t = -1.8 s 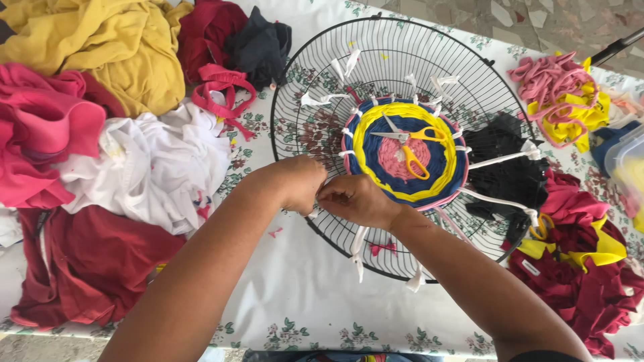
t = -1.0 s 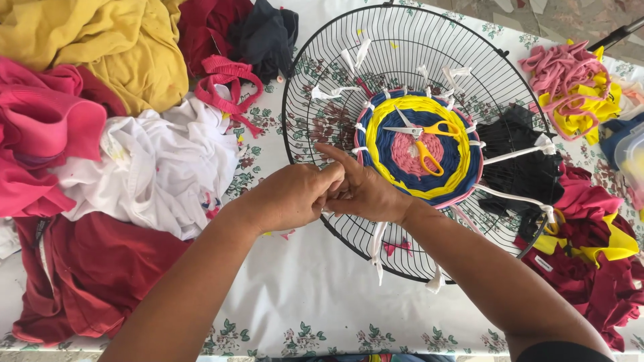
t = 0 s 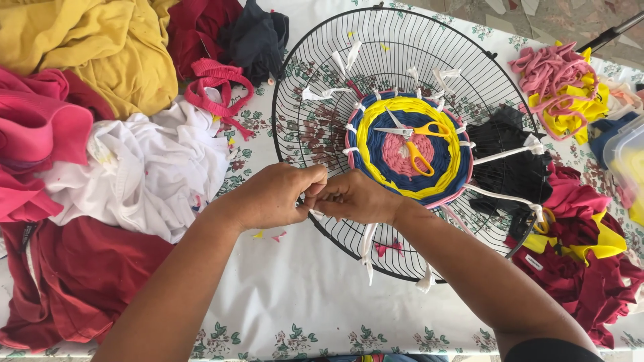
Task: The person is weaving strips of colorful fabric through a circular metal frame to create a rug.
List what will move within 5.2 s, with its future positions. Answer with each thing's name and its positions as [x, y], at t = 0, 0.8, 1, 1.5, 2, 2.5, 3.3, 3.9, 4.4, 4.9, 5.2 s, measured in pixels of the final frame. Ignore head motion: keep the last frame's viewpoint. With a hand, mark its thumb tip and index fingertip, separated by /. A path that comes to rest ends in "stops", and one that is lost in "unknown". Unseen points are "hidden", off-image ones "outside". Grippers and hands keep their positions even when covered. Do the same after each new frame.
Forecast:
white fabric strip: [315, 210] [330, 204] [327, 204] [320, 204] [318, 197] [316, 205] [374, 169] [357, 186] [355, 183] stops
left hand: [300, 206]/[312, 194] [304, 218]/[320, 202] [305, 211]/[313, 205] [309, 196]/[309, 205] [313, 195]/[309, 204] [314, 197]/[308, 208] [335, 188]/[344, 186] [364, 167]/[355, 175] [350, 189]/[351, 180] [358, 170]/[357, 177] [361, 165]/[351, 172]
right hand: [324, 208]/[314, 204] [324, 214]/[323, 206] [328, 211]/[330, 206] [330, 203]/[318, 197] [322, 194]/[322, 191] [323, 199]/[314, 193] [394, 161]/[381, 160] [382, 184]/[376, 174] [380, 184]/[372, 180] [374, 184]/[368, 176] [373, 179]/[366, 175]

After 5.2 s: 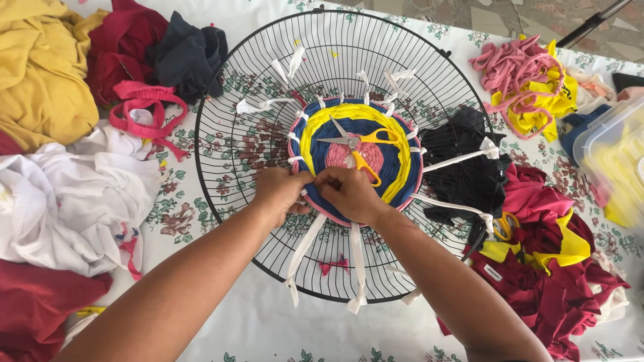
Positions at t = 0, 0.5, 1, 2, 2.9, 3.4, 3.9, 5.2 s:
black circular wire frame with woven rug: [350, 156] [350, 156] [350, 156] [350, 156] [350, 156] [358, 155] [348, 147] [346, 140]
white fabric strip: [304, 192] hidden hidden [323, 193] [341, 192] [342, 190] [369, 183] [361, 191]
left hand: [311, 176]/[304, 183] [308, 180]/[296, 173] [311, 179]/[293, 171] [306, 181]/[293, 173] [329, 194]/[320, 189] [306, 205]/[301, 176] [342, 212]/[331, 202] [354, 199]/[354, 177]
right hand: [324, 189]/[316, 186] [320, 189]/[319, 184] [321, 191]/[314, 181] [333, 188]/[336, 194] [339, 191]/[340, 193] [346, 187]/[346, 182] [371, 176]/[369, 179] [377, 207]/[369, 200]

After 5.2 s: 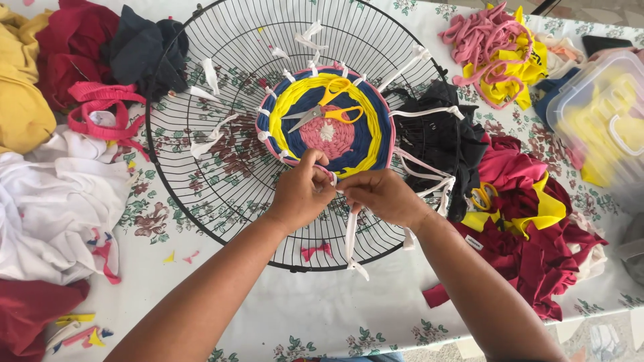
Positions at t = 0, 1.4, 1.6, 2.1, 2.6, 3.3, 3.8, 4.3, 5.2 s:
white fabric strip: [333, 180] [324, 187] [325, 189] [322, 200] [317, 204] [317, 204] [313, 214] [314, 239] [317, 241]
left hand: [327, 189]/[324, 166] [320, 195]/[299, 175] [321, 193]/[294, 178] [318, 213]/[314, 210] [310, 201]/[307, 208] [317, 216]/[311, 216] [304, 220]/[299, 232] [273, 153]/[270, 157] [288, 171]/[285, 154]
right hand: [351, 195]/[342, 188] [330, 199]/[329, 194] [328, 202]/[335, 186] [331, 206]/[326, 196] [314, 218]/[317, 217] [330, 202]/[324, 198] [318, 217]/[312, 204] [307, 231]/[307, 228] [314, 232]/[308, 229]

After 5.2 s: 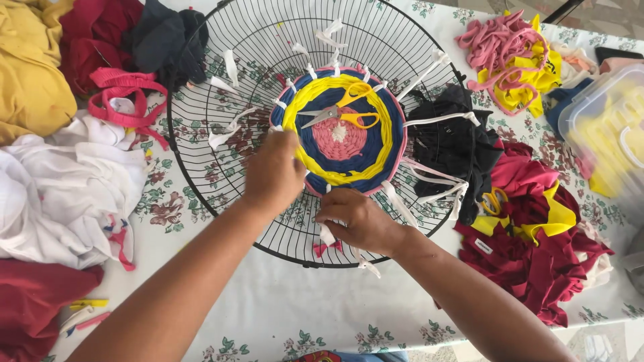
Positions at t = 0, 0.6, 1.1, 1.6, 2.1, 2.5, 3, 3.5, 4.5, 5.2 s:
white fabric strip: [326, 232] [329, 226] [317, 183] [318, 188] [317, 196] [319, 199] [324, 197] [329, 192] [324, 204] [324, 222]
left hand: [298, 163]/[296, 146] [324, 194]/[321, 192] [317, 195]/[316, 192] [311, 194]/[313, 192] [309, 191]/[309, 191] [311, 192]/[311, 193] [317, 195]/[312, 196] [324, 192]/[317, 193] [319, 249]/[317, 245] [325, 205]/[325, 205]
right hand: [323, 223]/[318, 220] [335, 230]/[326, 229] [327, 185]/[320, 182] [320, 194]/[317, 186] [318, 192]/[321, 193] [313, 191]/[321, 195] [328, 190]/[323, 189] [323, 173]/[316, 182] [332, 204]/[321, 197] [332, 219]/[323, 215]

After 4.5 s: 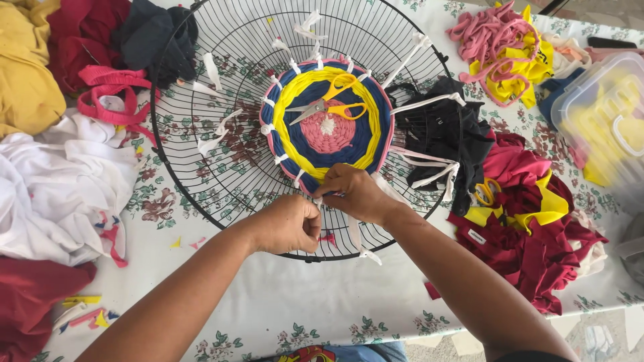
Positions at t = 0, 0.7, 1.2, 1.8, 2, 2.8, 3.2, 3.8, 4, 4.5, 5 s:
white fabric strip: [318, 201] [318, 219] [316, 231] [313, 203] [310, 212] [306, 195] [307, 190] [307, 196] [307, 197] stops
left hand: [314, 246]/[311, 243] [319, 202]/[319, 202] [316, 196]/[318, 201] [313, 208]/[303, 217] [311, 208]/[303, 219] [306, 182]/[303, 196] [295, 193]/[308, 181] [300, 208]/[295, 213] [301, 210]/[297, 216] [296, 209]/[283, 221] [297, 212]/[286, 226]
right hand: [326, 201]/[315, 195] [325, 216]/[317, 212] [323, 230]/[314, 233] [326, 197]/[319, 193] [318, 205]/[311, 202] [321, 188]/[314, 187] [319, 181]/[315, 180] [311, 205]/[308, 204] [312, 203]/[311, 203] [317, 203]/[305, 195] [316, 198]/[309, 195]

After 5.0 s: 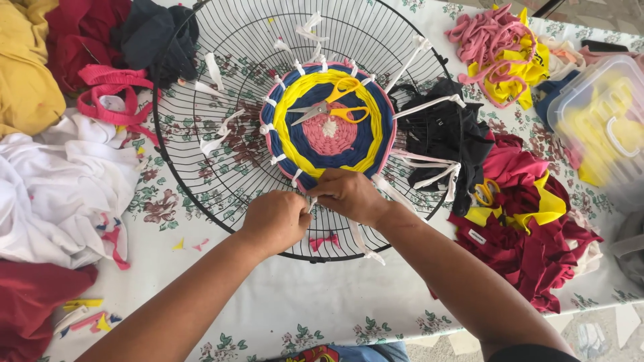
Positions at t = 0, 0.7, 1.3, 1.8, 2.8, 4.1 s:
yellow-handled scissors: [328, 107] [328, 107] [328, 107] [328, 107] [329, 107] [334, 183]
white fabric strip: [311, 202] [309, 194] [307, 197] [306, 196] [306, 194] [303, 188]
left hand: [299, 213]/[289, 227] [298, 207]/[290, 225] [293, 198]/[291, 208] [302, 215]/[302, 221] [298, 195]/[290, 207] [295, 199]/[294, 202]
right hand: [318, 199]/[312, 196] [311, 201]/[310, 201] [320, 198]/[322, 197] [309, 203]/[308, 201] [348, 112]/[331, 96] [351, 180]/[330, 164]

